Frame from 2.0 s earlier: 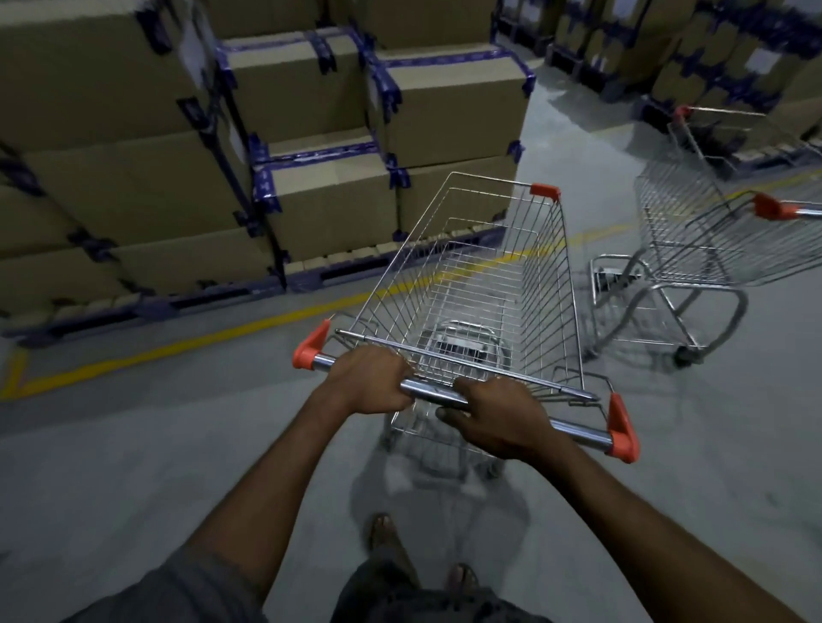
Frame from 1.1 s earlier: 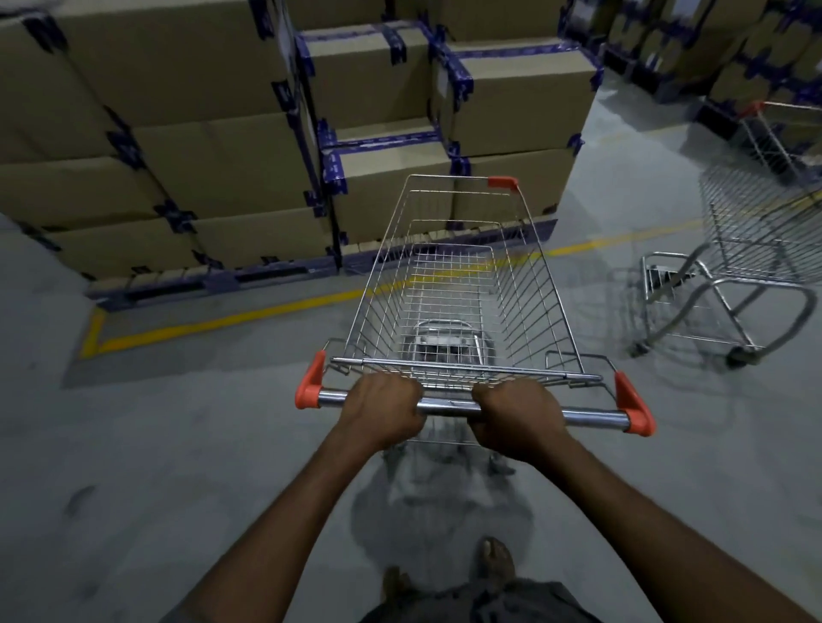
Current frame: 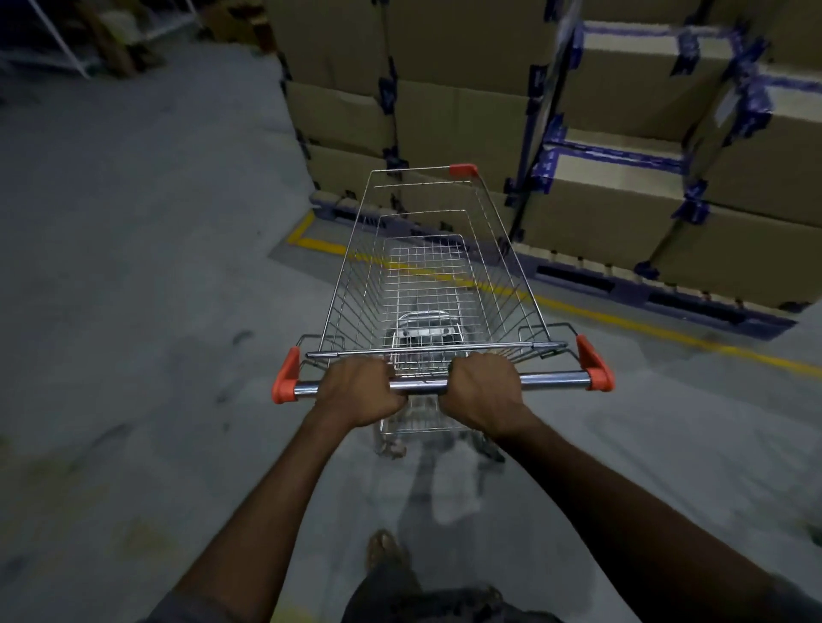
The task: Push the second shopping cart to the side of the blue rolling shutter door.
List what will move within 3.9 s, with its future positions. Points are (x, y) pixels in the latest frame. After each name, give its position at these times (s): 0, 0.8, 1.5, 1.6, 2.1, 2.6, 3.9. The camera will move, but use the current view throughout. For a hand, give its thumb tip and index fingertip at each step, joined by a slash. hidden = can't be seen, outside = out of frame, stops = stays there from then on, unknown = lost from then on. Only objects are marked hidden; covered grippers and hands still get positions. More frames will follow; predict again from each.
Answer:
wire shopping cart with one orange front corner: (430, 285) (272, 238) (198, 179) (186, 171) (133, 150) (76, 131) outside
left hand: (403, 392)/(387, 384) (284, 318)/(277, 307) (213, 245)/(205, 248) (201, 238)/(191, 243) (155, 220)/(142, 212) (104, 185)/(91, 186) (17, 120)/(13, 124)
right hand: (451, 387)/(460, 387) (317, 304)/(326, 292) (242, 229)/(259, 225) (240, 218)/(250, 215) (196, 187)/(198, 181) (149, 169)/(147, 159) (31, 102)/(43, 106)

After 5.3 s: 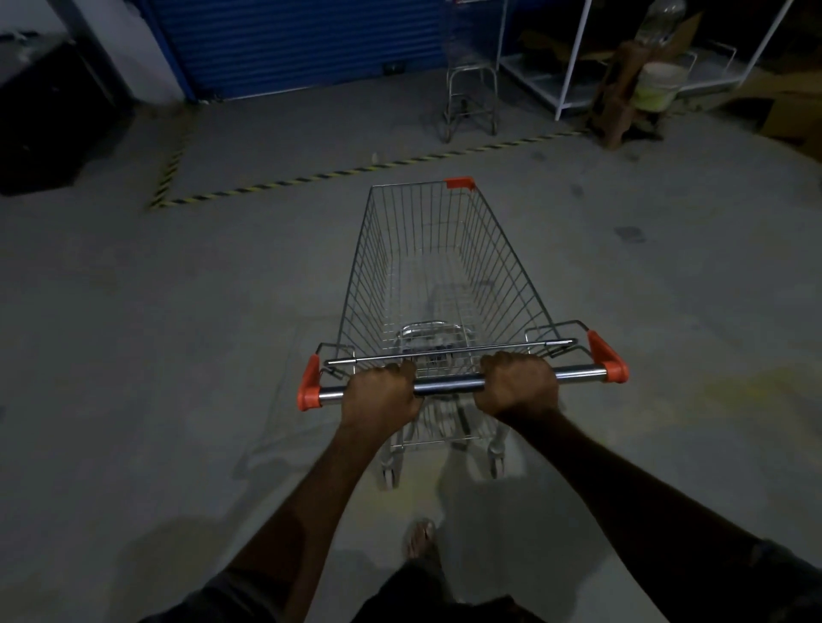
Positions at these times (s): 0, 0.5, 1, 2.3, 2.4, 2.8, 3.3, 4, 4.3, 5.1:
wire shopping cart with one orange front corner: (437, 293) (423, 219) (421, 175) (414, 86) (414, 83) (412, 67) (410, 51) (410, 36) (410, 32) (411, 24)
left hand: (410, 395)/(397, 384) (408, 268)/(395, 264) (414, 199)/(408, 192) (406, 81)/(405, 68) (406, 76)/(404, 67) (410, 54)/(406, 54) (404, 43)/(402, 41) (407, 28)/(403, 28) (409, 23)/(404, 23) (405, 17)/(406, 9)
right hand: (480, 363)/(491, 366) (445, 230)/(458, 239) (443, 187)/(445, 185) (429, 77)/(426, 68) (429, 72)/(426, 63) (431, 54)/(429, 48) (428, 44)/(431, 40) (428, 25)/(429, 22) (428, 17)/(428, 18) (424, 14)/(427, 9)

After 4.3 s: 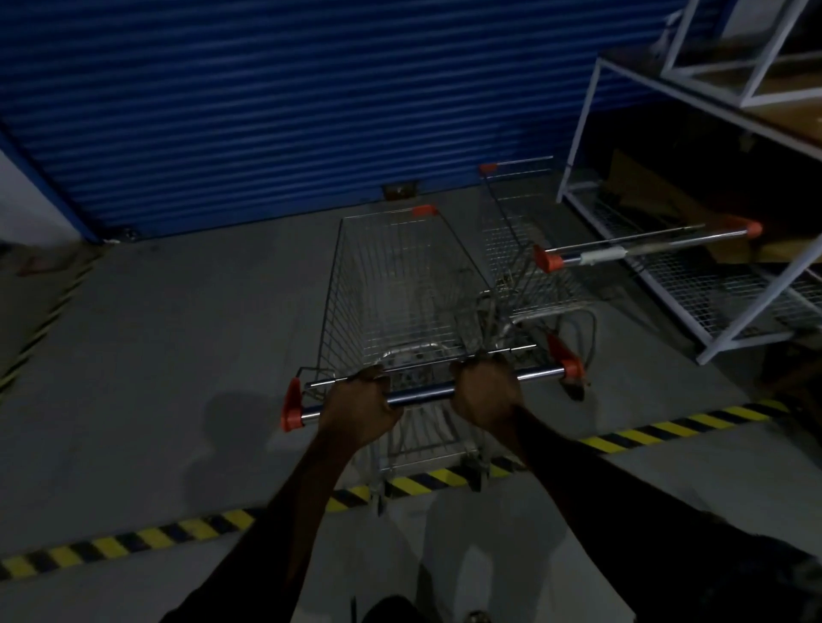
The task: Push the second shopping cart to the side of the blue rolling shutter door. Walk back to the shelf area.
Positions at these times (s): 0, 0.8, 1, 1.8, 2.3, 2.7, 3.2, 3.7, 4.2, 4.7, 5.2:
wire shopping cart with one orange front corner: (411, 312) (418, 260) (420, 259) (416, 265) (415, 273) (421, 274) (421, 274) (421, 274) hidden hidden hidden
left hand: (397, 415)/(380, 404) (389, 338)/(396, 303) (384, 339)/(390, 295) (380, 364)/(380, 308) (360, 425)/(350, 372) (282, 511)/(256, 462) outside outside unknown
right hand: (467, 396)/(466, 386) (450, 313)/(460, 292) (447, 310)/(457, 286) (448, 335)/(448, 299) (435, 368)/(432, 323) (360, 440)/(352, 400) outside outside outside unknown

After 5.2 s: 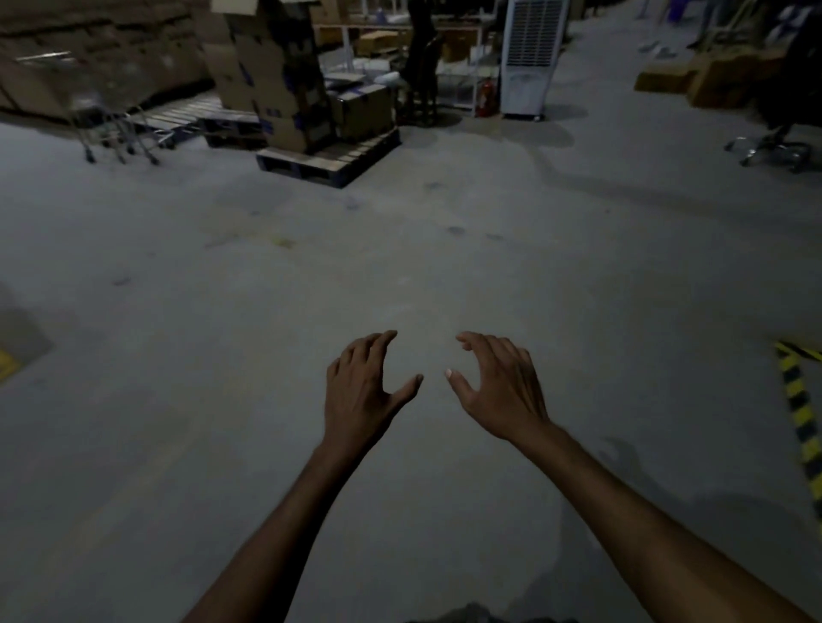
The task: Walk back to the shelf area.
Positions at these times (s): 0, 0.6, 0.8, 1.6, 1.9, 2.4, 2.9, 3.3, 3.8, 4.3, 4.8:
left hand: (417, 376)/(389, 334) (322, 280)/(299, 256) (310, 241)/(285, 222) (216, 186)/(197, 170) (170, 157)/(161, 155) (148, 121)/(134, 108) (103, 101)/(91, 89) (61, 102)/(47, 87) (50, 83)/(39, 68) (29, 79)/(16, 67) (6, 73)/outside
right hand: (451, 372)/(462, 340) (351, 269)/(356, 252) (338, 232)/(342, 218) (232, 178)/(233, 171) (176, 120)/(170, 123) (159, 123)/(158, 118) (113, 104)/(112, 103) (59, 79)/(56, 72) (65, 90)/(64, 84) (40, 76)/(36, 66) (9, 64)/(6, 53)

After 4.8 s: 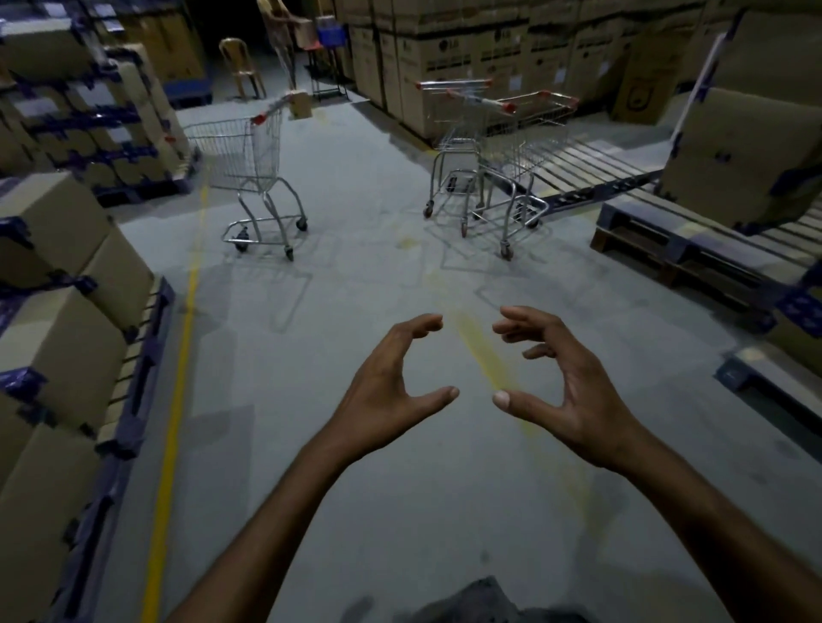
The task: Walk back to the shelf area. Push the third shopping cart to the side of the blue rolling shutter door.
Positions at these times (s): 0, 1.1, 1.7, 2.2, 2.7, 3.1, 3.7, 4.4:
left hand: (456, 390)/(439, 318) (431, 149)/(425, 125) (413, 106)/(408, 91) (432, 90)/(430, 73) (452, 85)/(454, 67) (457, 91)/(462, 74) (457, 108)/(467, 94) (460, 102)/(465, 106)
right hand: (496, 393)/(507, 314) (454, 151)/(456, 128) (423, 108)/(430, 85) (432, 93)/(442, 77) (462, 87)/(471, 64) (466, 96)/(479, 76) (470, 113)/(482, 97) (462, 105)/(478, 107)

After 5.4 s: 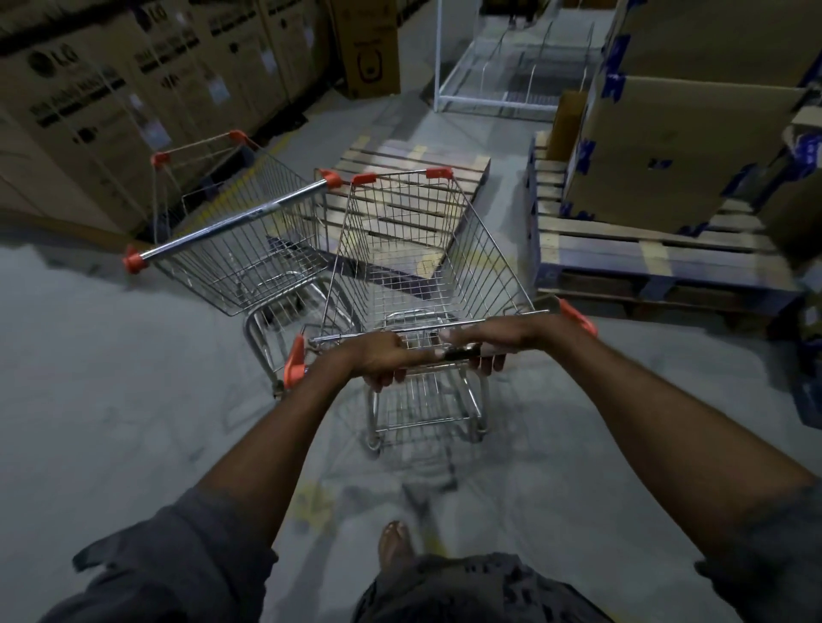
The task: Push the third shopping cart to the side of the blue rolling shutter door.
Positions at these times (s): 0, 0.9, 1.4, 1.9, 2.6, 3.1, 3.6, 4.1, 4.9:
wire shopping cart with two orange front corners: (417, 272) (421, 309) (462, 336) (531, 367) (722, 458) outside outside outside outside
left hand: (442, 351)/(402, 381) (424, 445)/(399, 441) (429, 499)/(404, 487) (477, 544)/(449, 523) outside/(665, 620) outside outside outside outside
right hand: (440, 333)/(461, 364) (496, 442)/(512, 436) (518, 522)/(530, 520) (569, 598)/(587, 604) outside outside outside outside outside

